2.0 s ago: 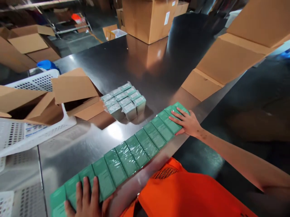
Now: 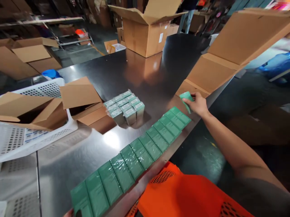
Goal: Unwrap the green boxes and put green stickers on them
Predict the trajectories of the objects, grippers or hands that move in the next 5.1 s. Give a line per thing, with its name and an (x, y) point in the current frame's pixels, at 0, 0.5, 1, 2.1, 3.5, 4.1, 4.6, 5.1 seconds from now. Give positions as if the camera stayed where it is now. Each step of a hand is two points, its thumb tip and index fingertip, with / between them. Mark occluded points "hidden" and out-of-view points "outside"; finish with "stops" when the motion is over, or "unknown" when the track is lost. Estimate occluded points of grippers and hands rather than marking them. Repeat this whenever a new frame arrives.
green box: (186, 99) (163, 103) stops
green box: (140, 111) (140, 111) (140, 109) (138, 139) (158, 104) (159, 107) (155, 110) (155, 110)
green box: (130, 116) (130, 116) (130, 116) (130, 116) (130, 116) (130, 116) (130, 116) (134, 123)
clear plastic wrappers: hidden hidden hidden (142, 145) (142, 212) (134, 212) (130, 213) (121, 195)
right hand: (180, 99)/(186, 96) (162, 97)/(164, 96) (142, 115)/(138, 111) unknown

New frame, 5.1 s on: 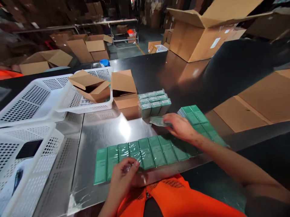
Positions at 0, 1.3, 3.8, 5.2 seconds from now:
green box: (159, 122) (155, 143) (185, 118) (185, 118)
green box: hidden hidden (165, 147) (158, 137)
clear plastic wrappers: (134, 172) (164, 179) (150, 157) (163, 170)
left hand: (139, 159)/(139, 165) (166, 156)/(163, 150) (147, 135)/(147, 132) (162, 146)/(164, 141)
right hand: (165, 123)/(161, 118) (168, 155)/(172, 163) (167, 150)/(168, 134) (157, 152)/(162, 135)

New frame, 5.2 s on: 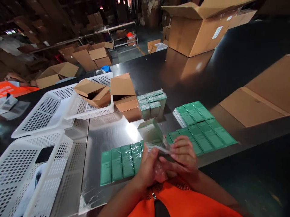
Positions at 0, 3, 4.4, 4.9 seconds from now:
green box: (154, 137) (176, 119) stops
green box: hidden (157, 154) (168, 152) (166, 120)
clear plastic wrappers: (159, 171) (160, 176) (167, 181) (157, 174)
left hand: (157, 146)/(161, 141) (143, 149)/(161, 152) (174, 166)/(168, 148) (162, 183)/(159, 187)

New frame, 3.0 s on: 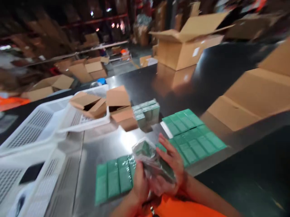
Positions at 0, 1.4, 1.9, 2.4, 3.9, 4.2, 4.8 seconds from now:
green box: (153, 162) (163, 158) (160, 127) stops
green box: hidden (140, 121) (140, 121) (140, 121) (143, 153) (144, 156) (159, 155)
clear plastic wrappers: (156, 184) (164, 188) (154, 182) (138, 206) (147, 187) (150, 183) (154, 175)
left hand: (139, 157)/(157, 159) (169, 172)/(163, 155) (159, 191)/(157, 196) (144, 207)/(140, 213) (139, 159)/(150, 159) unknown

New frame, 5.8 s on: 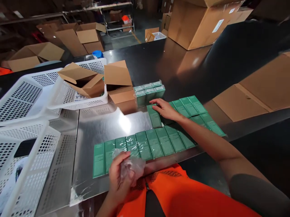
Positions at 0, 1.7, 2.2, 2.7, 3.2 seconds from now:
green box: (154, 116) (144, 121) hidden hidden hidden
green box: hidden (135, 141) (144, 132) (152, 122) (144, 116)
clear plastic wrappers: (132, 168) (141, 168) (146, 161) (141, 151) (119, 171)
left hand: (132, 170)/(131, 157) (132, 140)/(137, 134) (140, 147)/(142, 127) (142, 150)/(135, 130) (119, 163)/(115, 178)
right hand: (154, 105)/(150, 103) (155, 146)/(143, 147) unknown

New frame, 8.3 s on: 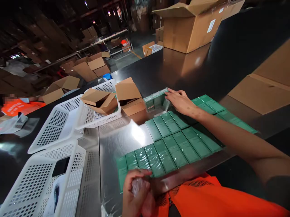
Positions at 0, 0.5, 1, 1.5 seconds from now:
green box: (168, 101) (149, 153) (158, 156) (154, 153)
clear plastic wrappers: (144, 194) (149, 173) (153, 178) (157, 183)
left hand: (147, 181)/(143, 182) (136, 146)/(141, 141) unknown
right hand: (174, 101)/(165, 99) (153, 165)/(147, 141) (164, 167)/(162, 153) (162, 170)/(161, 141)

